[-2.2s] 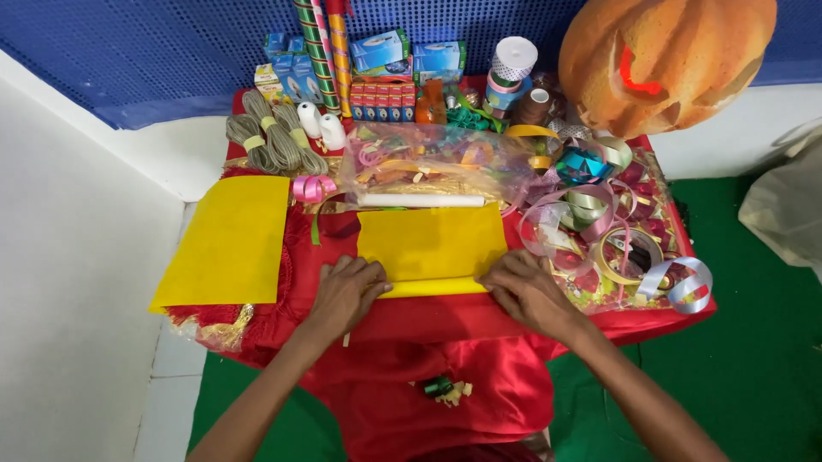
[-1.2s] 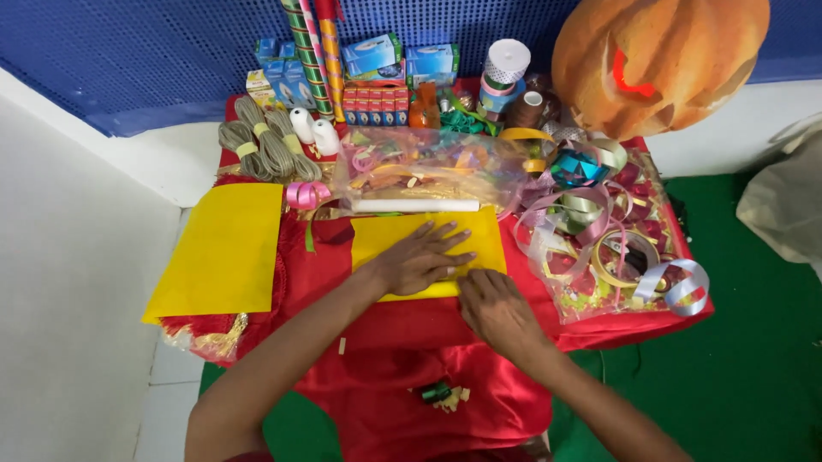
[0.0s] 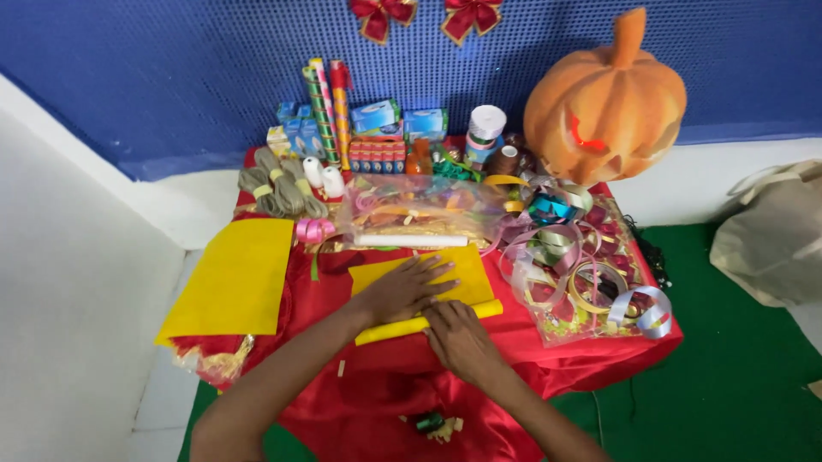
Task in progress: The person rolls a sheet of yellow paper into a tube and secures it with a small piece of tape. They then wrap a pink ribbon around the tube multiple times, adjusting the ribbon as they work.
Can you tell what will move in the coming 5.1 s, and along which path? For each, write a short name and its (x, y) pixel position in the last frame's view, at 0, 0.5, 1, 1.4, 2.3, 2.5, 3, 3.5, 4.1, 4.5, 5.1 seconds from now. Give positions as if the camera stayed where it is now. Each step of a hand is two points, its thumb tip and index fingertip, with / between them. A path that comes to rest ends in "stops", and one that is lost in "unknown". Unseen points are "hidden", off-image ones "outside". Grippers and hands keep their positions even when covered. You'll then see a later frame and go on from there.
yellow paper sheet rolled into a tube: (425, 299) (424, 302) (425, 302) (426, 302) (423, 294) (422, 292) (419, 287) (418, 284) (418, 277) (418, 274) (419, 283)
left hand: (436, 309)/(459, 284) (435, 299)/(460, 287) (437, 298)/(462, 284) (438, 298)/(462, 283) (432, 289)/(456, 275) (425, 282)/(451, 269) (422, 259)/(448, 268) (419, 257)/(445, 265) (409, 246)/(435, 246) (395, 262)/(410, 257) (400, 297)/(409, 288)
right hand: (423, 329)/(422, 311) (418, 331)/(421, 316) (417, 330)/(419, 315) (419, 328)/(420, 317) (421, 321)/(422, 309) (417, 314)/(417, 303) (422, 305)/(416, 294) (420, 298)/(416, 291) (423, 295)/(416, 283) (421, 284)/(420, 281) (434, 293)/(427, 286)

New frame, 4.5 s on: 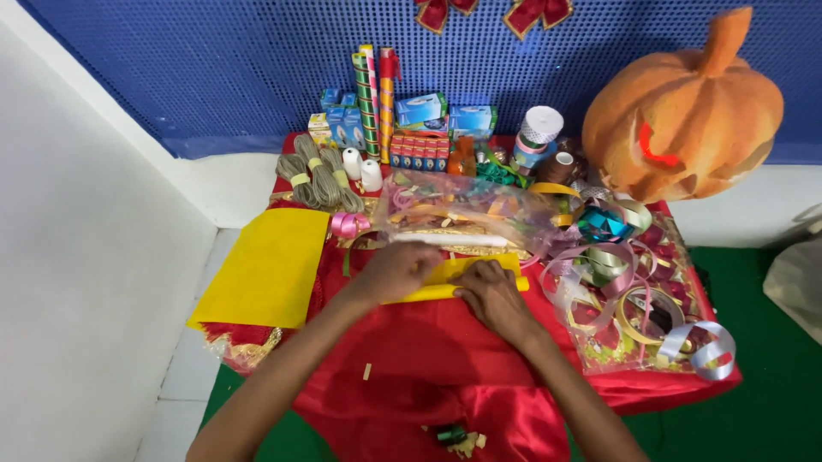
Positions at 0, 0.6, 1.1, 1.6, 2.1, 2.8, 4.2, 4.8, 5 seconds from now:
yellow paper sheet rolled into a tube: (453, 281) (452, 289) (460, 333) (458, 332) (457, 308) (461, 290) (453, 286) (473, 350) (471, 364)
small piece of beige tape: (454, 263) (457, 268) (466, 308) (462, 311) hidden hidden hidden hidden hidden
left hand: (432, 267)/(447, 262) (431, 302)/(441, 294) (444, 359)/(448, 330) (452, 345)/(446, 315) (453, 304)/(448, 271) (461, 273)/(450, 258) (452, 310)/(466, 278) (473, 338)/(475, 356) (471, 378)/(470, 388)
right hand: (456, 293)/(455, 288) (467, 302)/(461, 294) (475, 363)/(466, 337) (463, 347)/(468, 314) (454, 303)/(468, 273) (478, 293)/(470, 270) (483, 299)/(480, 286) (508, 351)/(492, 326) (514, 383)/(534, 332)

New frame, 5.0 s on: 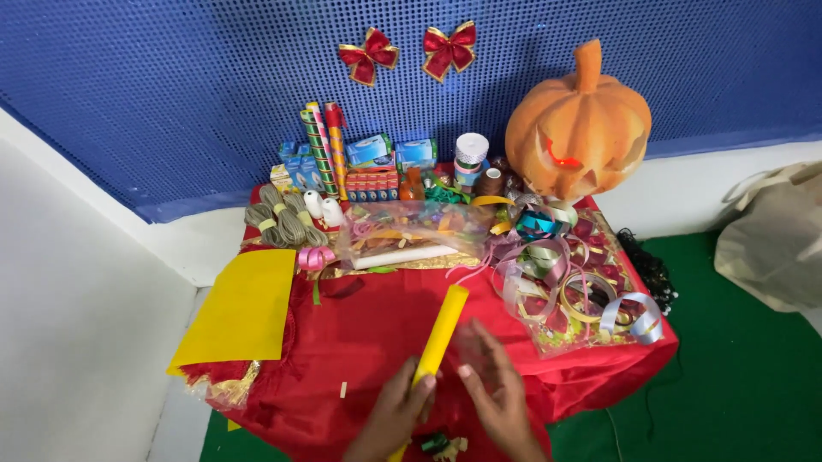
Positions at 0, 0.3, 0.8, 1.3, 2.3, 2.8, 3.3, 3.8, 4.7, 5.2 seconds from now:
yellow paper sheet rolled into a tube: (430, 363) (439, 400) (432, 424) (428, 424) (442, 446) (437, 447) (438, 451) (441, 457) (416, 442) (421, 448)
left hand: (431, 375)/(433, 385) (451, 421)/(447, 394) (453, 423)/(450, 430) (440, 428)/(432, 441) (450, 453)/(446, 454) (452, 441)/(433, 432) (441, 434)/(436, 451) (452, 443)/(444, 456) (453, 432)/(446, 432) (450, 437)/(438, 446)
right hand: (462, 368)/(475, 322) (435, 405)/(428, 378) (450, 436)/(447, 418) (437, 427)/(440, 405) (464, 426)/(459, 413) (441, 453)/(455, 429) (455, 438)/(462, 434) (451, 453)/(454, 444) (449, 429)/(452, 423) (465, 427)/(460, 414)

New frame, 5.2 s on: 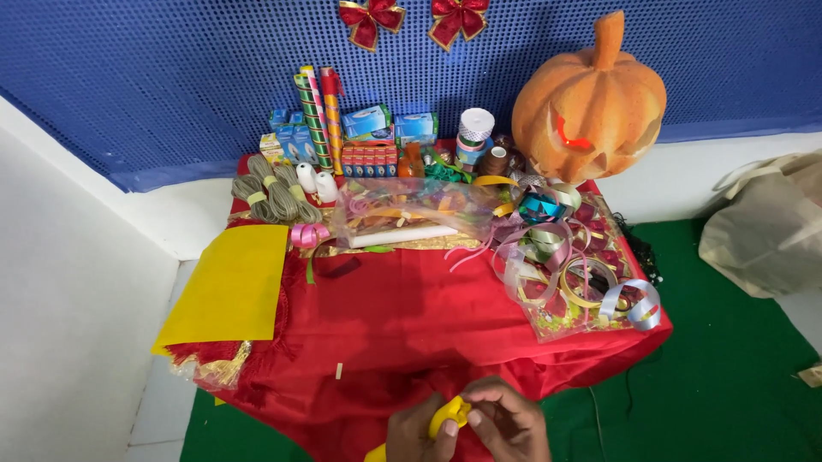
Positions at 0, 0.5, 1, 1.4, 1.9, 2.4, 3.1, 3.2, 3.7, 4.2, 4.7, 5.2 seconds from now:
yellow paper sheet rolled into a tube: (424, 432) (422, 439) (444, 440) (447, 440) (447, 438) (449, 438) (449, 444) (446, 443) (446, 446) (448, 449) (448, 441) (429, 410)
left hand: (453, 422)/(438, 429) (452, 427)/(441, 436) (449, 421)/(447, 455) (449, 419)/(440, 456) (450, 417)/(446, 458) (453, 419)/(439, 456) (449, 424)/outside (445, 422)/(442, 451) (452, 418)/(445, 445) (456, 425)/(436, 459) (455, 415)/(448, 451) (402, 366)/(439, 391)
right hand: (470, 413)/(466, 400) (460, 427)/(460, 417) (464, 436)/(450, 428) (458, 444)/(456, 427) (455, 445)/(457, 416) (468, 431)/(455, 424) (464, 432)/(453, 425) (467, 447)/(453, 424) (461, 445)/(450, 425) (456, 446)/(446, 429) (457, 430)/(457, 421) (466, 387)/(460, 357)

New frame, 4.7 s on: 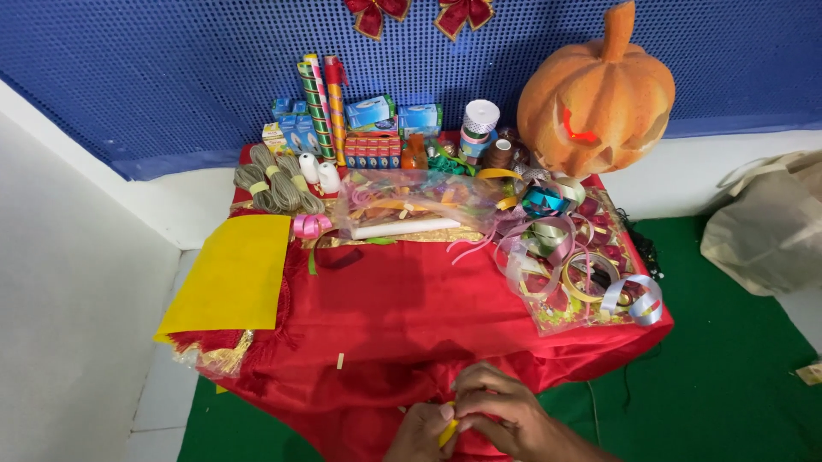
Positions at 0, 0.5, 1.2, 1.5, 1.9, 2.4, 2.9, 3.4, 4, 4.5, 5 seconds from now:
yellow paper sheet rolled into a tube: (447, 434) (428, 403) (440, 375) (444, 377) (448, 372) (449, 380) (451, 381) (454, 380) (465, 377) (456, 375) (456, 379)
small piece of beige tape: hidden hidden (440, 376) (441, 377) (439, 372) (440, 380) (439, 383) (441, 381) (459, 378) (443, 380) (442, 383)
left hand: (454, 408)/(446, 444) (401, 358)/(438, 384) (365, 359)/(359, 340) (364, 366)/(364, 359) (351, 385)/(354, 381) (352, 416)/(359, 404) (355, 410)/(337, 402) (352, 401)/(362, 395) (368, 403)/(379, 387) (369, 405)/(369, 399) (370, 411)/(370, 403)
right hand: (456, 424)/(456, 414) (465, 381)/(459, 351) (485, 399)/(479, 383) (493, 393)/(487, 376) (519, 371)/(536, 354) (525, 370)/(548, 357) (527, 377)/(544, 366) (528, 377)/(538, 366) (537, 361)/(542, 346) (523, 359)/(532, 347) (520, 359)/(526, 348)

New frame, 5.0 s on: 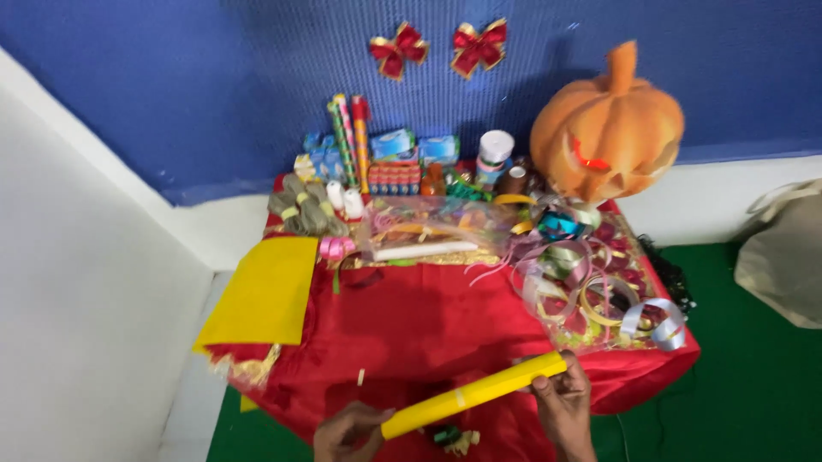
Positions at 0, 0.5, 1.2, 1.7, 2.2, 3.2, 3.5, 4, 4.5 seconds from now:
yellow paper sheet rolled into a tube: (474, 395) (478, 394) (461, 417) (464, 410) (462, 409) (460, 419) (460, 416) (459, 426) (454, 433)
small piece of beige tape: (460, 399) (471, 397) (444, 437) hidden hidden hidden hidden hidden hidden
left hand: (390, 424)/(390, 415) (393, 435)/(400, 416) (394, 443)/(430, 432) (462, 421)/(487, 419) (476, 416)/(480, 420) (473, 427)/(473, 416) (466, 423)/(483, 409) (468, 428)/(480, 422) (455, 424)/(462, 452)
right hand: (538, 377)/(545, 367) (541, 369)/(545, 354) (511, 385)/(511, 357) (479, 407)/(480, 387) (473, 407)/(484, 395) (473, 423)/(465, 414) (480, 414)/(476, 397) (468, 409)/(464, 407) (469, 429)/(459, 411)

